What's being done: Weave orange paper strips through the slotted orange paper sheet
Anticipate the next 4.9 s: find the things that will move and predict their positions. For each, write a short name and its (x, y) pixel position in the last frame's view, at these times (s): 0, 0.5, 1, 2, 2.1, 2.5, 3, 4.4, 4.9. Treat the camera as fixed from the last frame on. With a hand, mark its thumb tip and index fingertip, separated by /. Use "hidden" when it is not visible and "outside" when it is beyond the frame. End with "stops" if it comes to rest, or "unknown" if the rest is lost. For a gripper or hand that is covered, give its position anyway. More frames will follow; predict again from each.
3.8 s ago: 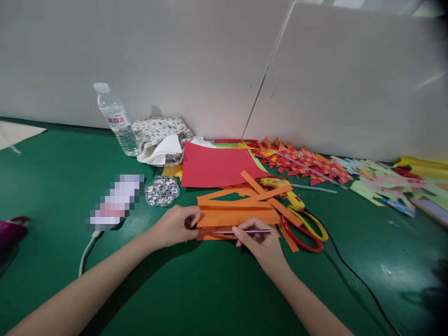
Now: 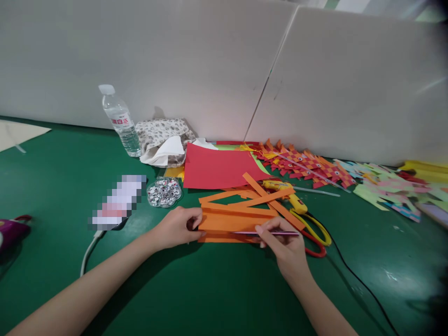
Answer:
pink craft knife: (266, 233) (243, 237) (242, 244) (247, 245) (245, 244) (255, 239) (268, 235) (271, 236) (245, 236)
right hand: (257, 226)/(264, 237) (236, 233)/(242, 240) (235, 242)/(243, 248) (240, 240)/(247, 249) (239, 239)/(246, 248) (248, 231)/(254, 242) (261, 227)/(267, 238) (261, 226)/(269, 239) (239, 233)/(244, 240)

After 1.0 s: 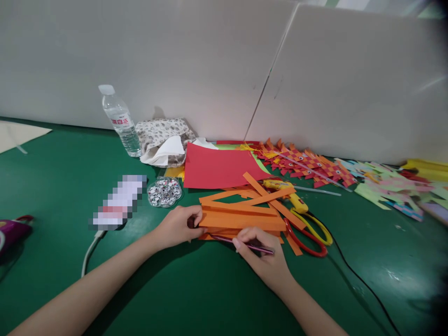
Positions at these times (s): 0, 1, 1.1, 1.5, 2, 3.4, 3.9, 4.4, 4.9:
pink craft knife: (242, 244) (247, 244) (246, 243) (255, 238) (269, 234) (272, 236) (245, 236) (268, 234) (246, 236)
right hand: (236, 241)/(243, 248) (241, 240)/(247, 248) (240, 239)/(246, 248) (249, 230)/(255, 241) (261, 227)/(267, 238) (261, 226)/(270, 239) (239, 233)/(245, 240) (261, 226)/(269, 240) (239, 230)/(246, 240)

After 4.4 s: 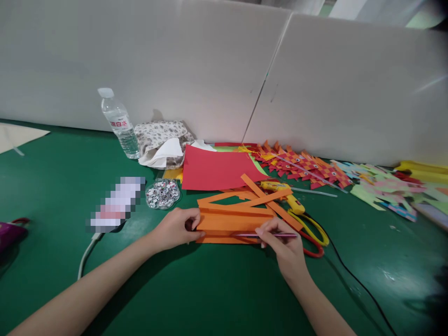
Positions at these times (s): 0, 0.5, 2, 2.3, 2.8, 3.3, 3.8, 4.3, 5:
pleated orange paper sheet: (238, 223) (238, 223) (239, 224) (238, 190) (259, 217) (260, 223) (239, 209) (236, 226) (227, 224)
pink craft knife: (265, 235) (243, 237) (255, 244) (248, 241) (226, 273) (227, 270) (237, 268) (281, 232) (261, 232)
left hand: (203, 234)/(190, 228) (202, 234)/(190, 227) (202, 228)/(188, 223) (202, 213)/(180, 214) (211, 232)/(192, 238) (211, 228)/(190, 231) (204, 222)/(188, 216) (200, 224)/(188, 230) (201, 230)/(214, 222)
right hand: (258, 227)/(266, 240) (236, 231)/(243, 241) (247, 239)/(253, 246) (248, 228)/(254, 238) (227, 245)/(224, 249) (229, 240)/(231, 252) (237, 251)/(233, 262) (277, 219)/(272, 230) (255, 227)/(256, 232)

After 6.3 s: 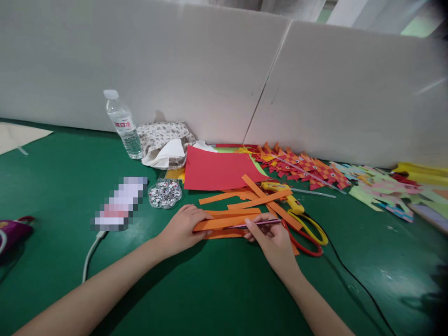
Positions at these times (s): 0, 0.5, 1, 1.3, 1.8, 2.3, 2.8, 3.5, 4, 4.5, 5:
pink craft knife: (254, 224) (257, 223) (257, 224) (259, 222) (256, 224) (249, 228) (248, 228) (271, 224) (290, 220) (305, 224) (249, 228)
left hand: (210, 230)/(212, 222) (210, 230)/(212, 222) (205, 227)/(209, 222) (201, 227)/(206, 220) (206, 228)/(215, 219) stops
right hand: (247, 220)/(253, 224) (251, 220)/(257, 225) (251, 219)/(257, 225) (252, 218)/(259, 223) (249, 220)/(256, 226) (242, 224)/(248, 228) (242, 225)/(248, 229) (263, 219)/(268, 224) (279, 214)/(287, 221) (297, 217)/(302, 222) (242, 225)/(249, 229)

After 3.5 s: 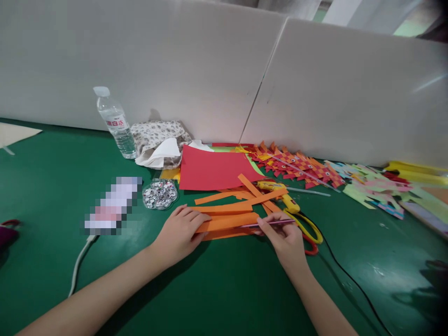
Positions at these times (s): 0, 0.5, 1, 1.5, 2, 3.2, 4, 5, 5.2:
pink craft knife: (266, 224) (285, 220) (300, 224) (245, 229) (270, 224) (248, 231) (260, 228) (286, 221) (291, 220)
right hand: (258, 220)/(264, 224) (274, 214)/(282, 221) (292, 216)/(297, 222) (238, 226)/(244, 230) (261, 218)/(268, 224) (240, 229)/(244, 233) (253, 224)/(257, 229) (278, 215)/(284, 221) (281, 214)/(288, 221)

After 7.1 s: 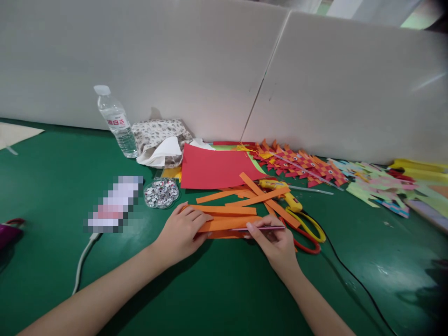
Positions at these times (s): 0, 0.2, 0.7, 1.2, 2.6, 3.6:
pink craft knife: (256, 229) (263, 227) (283, 224) (294, 224) (263, 229) (296, 231)
right hand: (249, 225)/(254, 231) (256, 224)/(260, 231) (275, 218)/(281, 226) (285, 217)/(290, 226) (255, 225)/(262, 233) (283, 224)/(290, 232)

